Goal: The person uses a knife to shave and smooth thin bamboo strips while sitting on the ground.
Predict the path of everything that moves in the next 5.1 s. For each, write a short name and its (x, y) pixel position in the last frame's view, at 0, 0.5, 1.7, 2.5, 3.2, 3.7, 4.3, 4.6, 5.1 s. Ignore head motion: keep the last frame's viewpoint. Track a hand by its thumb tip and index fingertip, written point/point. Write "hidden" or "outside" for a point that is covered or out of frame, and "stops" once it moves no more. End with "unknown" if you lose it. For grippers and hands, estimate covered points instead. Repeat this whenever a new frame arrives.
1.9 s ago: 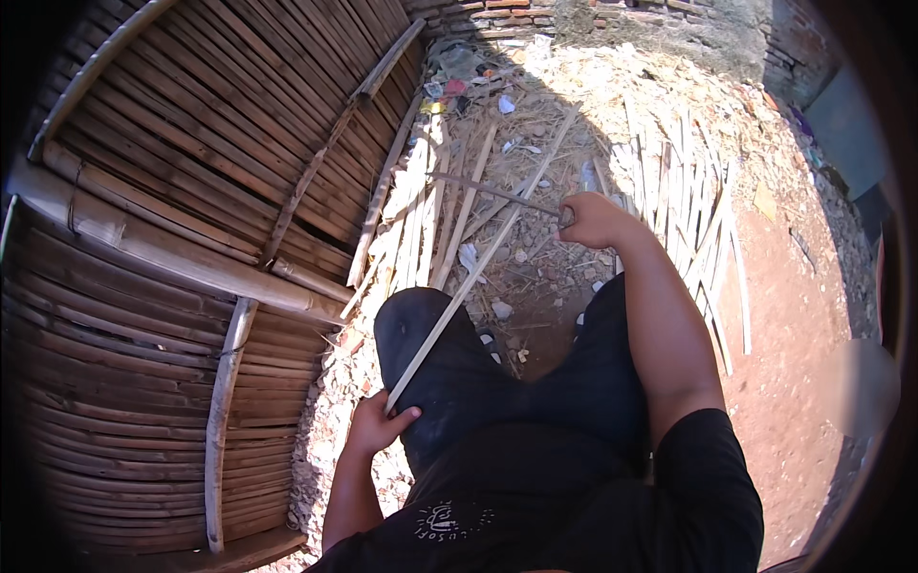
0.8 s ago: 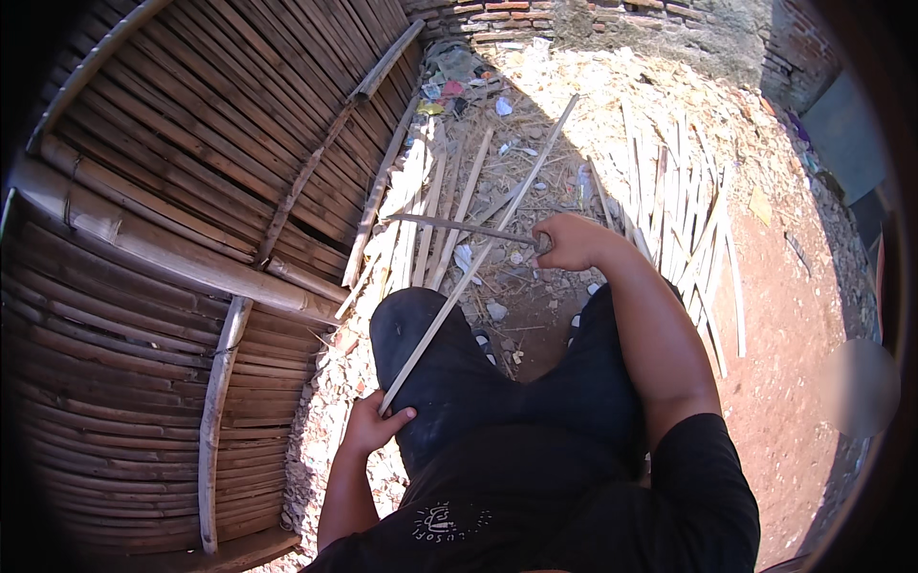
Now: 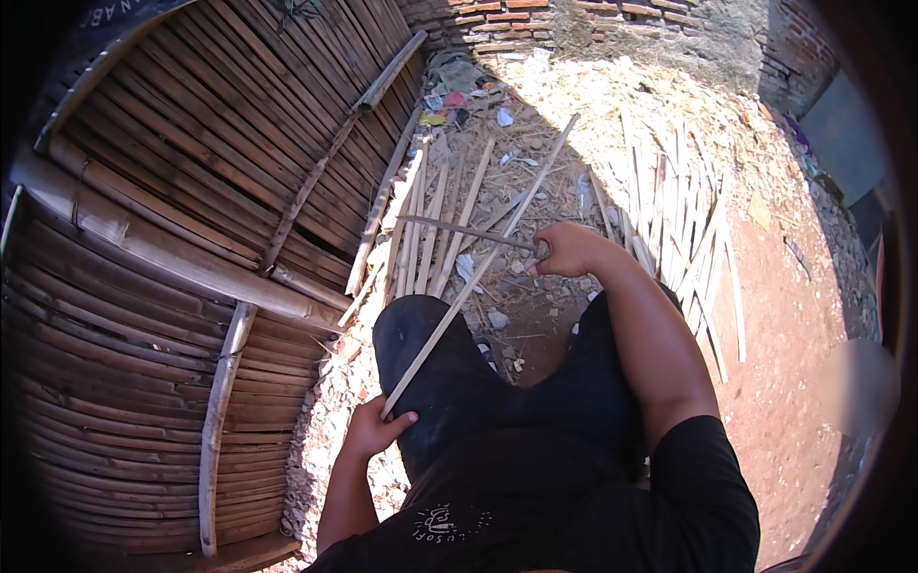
long knife with wooden handle: (480, 233) (509, 206) (464, 274) (467, 274) (481, 242) (556, 178) (471, 285) (549, 189) (461, 297)
right hand: (536, 274)/(538, 247) (550, 251)/(556, 222) (529, 300)/(524, 271) (530, 298)/(525, 269) (538, 279)/(540, 250) (575, 226)/(585, 201) (535, 305)/(528, 276) (565, 234)/(576, 208) (529, 309)/(519, 279)

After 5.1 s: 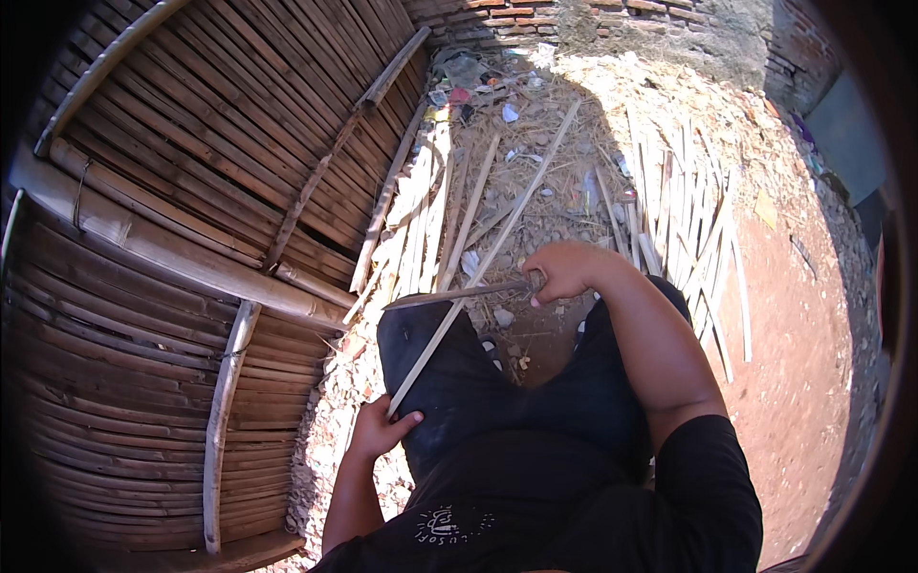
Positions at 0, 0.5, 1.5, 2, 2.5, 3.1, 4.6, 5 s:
long knife with wooden handle: (468, 294) (488, 238) (456, 305) (537, 199) (487, 256) (452, 310) (468, 274) (526, 195)
right hand: (536, 307)/(526, 276) (547, 275)/(545, 247) (526, 319)/(516, 289) (566, 243)/(573, 216) (547, 283)/(544, 255) (522, 319)/(515, 291) (534, 299)/(527, 269) (566, 240)/(572, 216)

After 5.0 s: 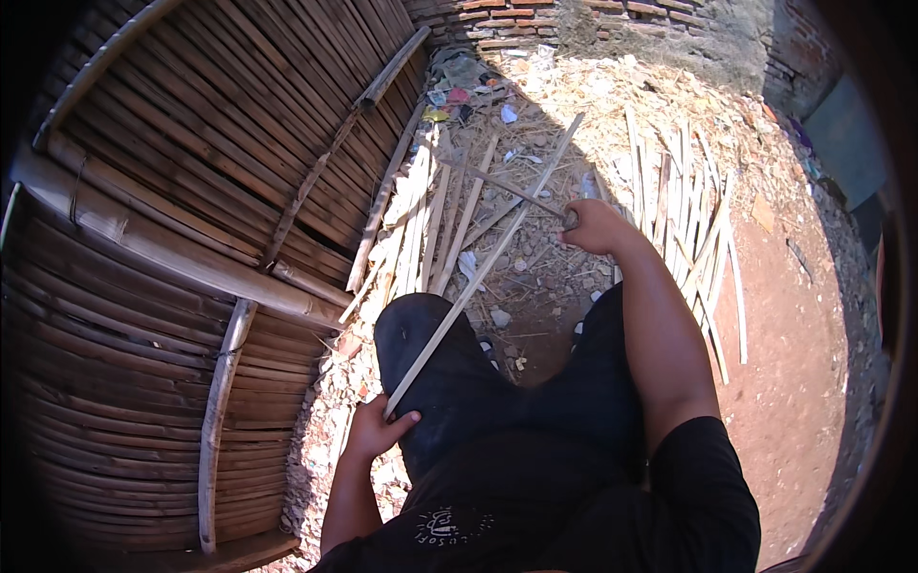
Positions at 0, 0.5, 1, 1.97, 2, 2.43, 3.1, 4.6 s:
long knife with wooden handle: (522, 195) (455, 300) (519, 187) (453, 313) (452, 317) (498, 207) (541, 182) (543, 161)
right hand: (561, 240)/(568, 216) (523, 311)/(516, 284) (559, 236)/(565, 214) (521, 308)/(517, 284) (518, 313)/(514, 288) (549, 251)/(552, 228) (556, 227)/(566, 205) (562, 215)/(573, 198)

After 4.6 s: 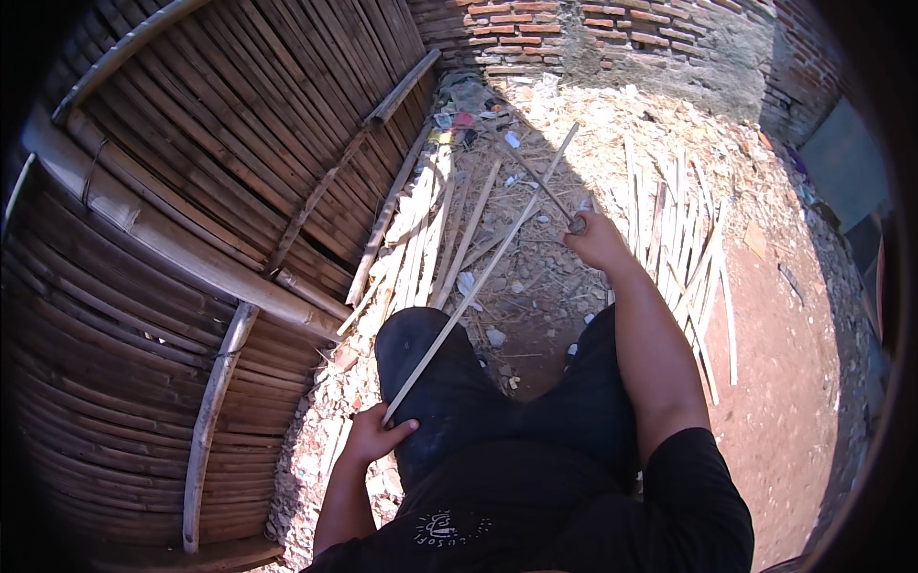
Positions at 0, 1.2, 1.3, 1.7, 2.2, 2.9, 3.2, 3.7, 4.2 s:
long knife with wooden handle: (545, 188) (494, 179) (498, 183) (472, 181) (495, 179) (492, 194) (461, 219) (464, 230) (479, 293)
long thin bamboo strip: (485, 274) (484, 280) (482, 283) (478, 269) (503, 270) (507, 279) (491, 294) (500, 284) (479, 291)
left hand: (417, 425)/(394, 428) (396, 440)/(366, 424) (349, 458)/(326, 449) (408, 529)/(402, 530) (424, 480)/(419, 482) (409, 520)/(405, 524) (376, 456)/(346, 439) (403, 402)/(388, 395) (407, 399)/(396, 411)
right hand: (561, 239)/(572, 224) (488, 244)/(496, 245) (489, 241)/(497, 242) (475, 240)/(487, 243) (499, 244)/(508, 249) (507, 257)/(516, 259) (499, 275)/(508, 266) (503, 284)/(505, 260) (536, 301)/(539, 280)

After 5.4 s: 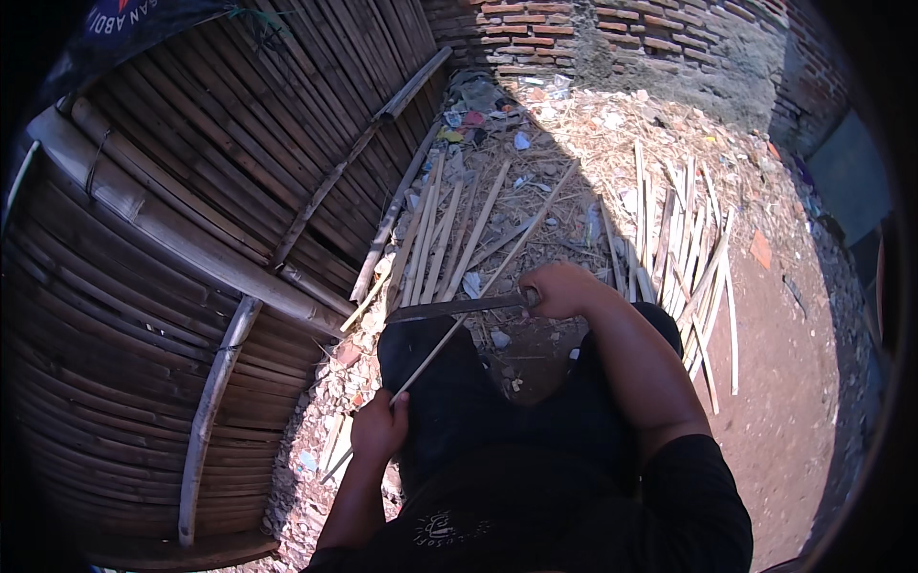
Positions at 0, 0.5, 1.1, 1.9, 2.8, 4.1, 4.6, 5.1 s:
long knife with wooden handle: (466, 305) (464, 320) (467, 310) (497, 236) (488, 235) (476, 257) (451, 319) (466, 259)
right hand: (529, 315)/(529, 293) (527, 321)/(526, 301) (530, 316)/(535, 296) (544, 276)/(555, 262) (531, 282)/(539, 264) (548, 272)/(554, 256) (529, 310)/(524, 294) (536, 288)/(541, 272)

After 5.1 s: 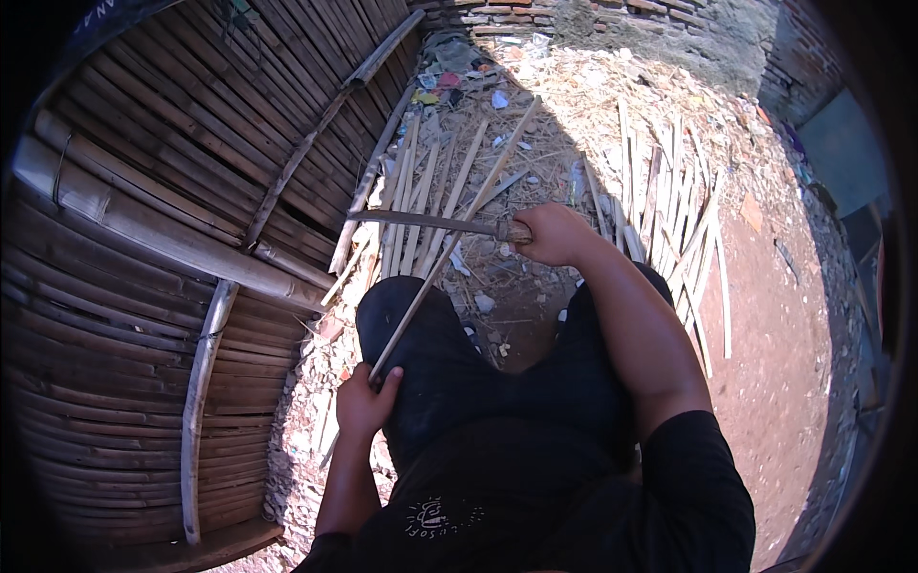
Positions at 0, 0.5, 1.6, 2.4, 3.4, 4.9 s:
long knife with wooden handle: (442, 222) (489, 167) (426, 295) (443, 244) (505, 158) (507, 167)
right hand: (518, 250)/(522, 232) (544, 212)/(554, 201) (502, 287)/(499, 270) (519, 257)/(521, 240) (546, 210)/(556, 196) (544, 213)/(555, 199)

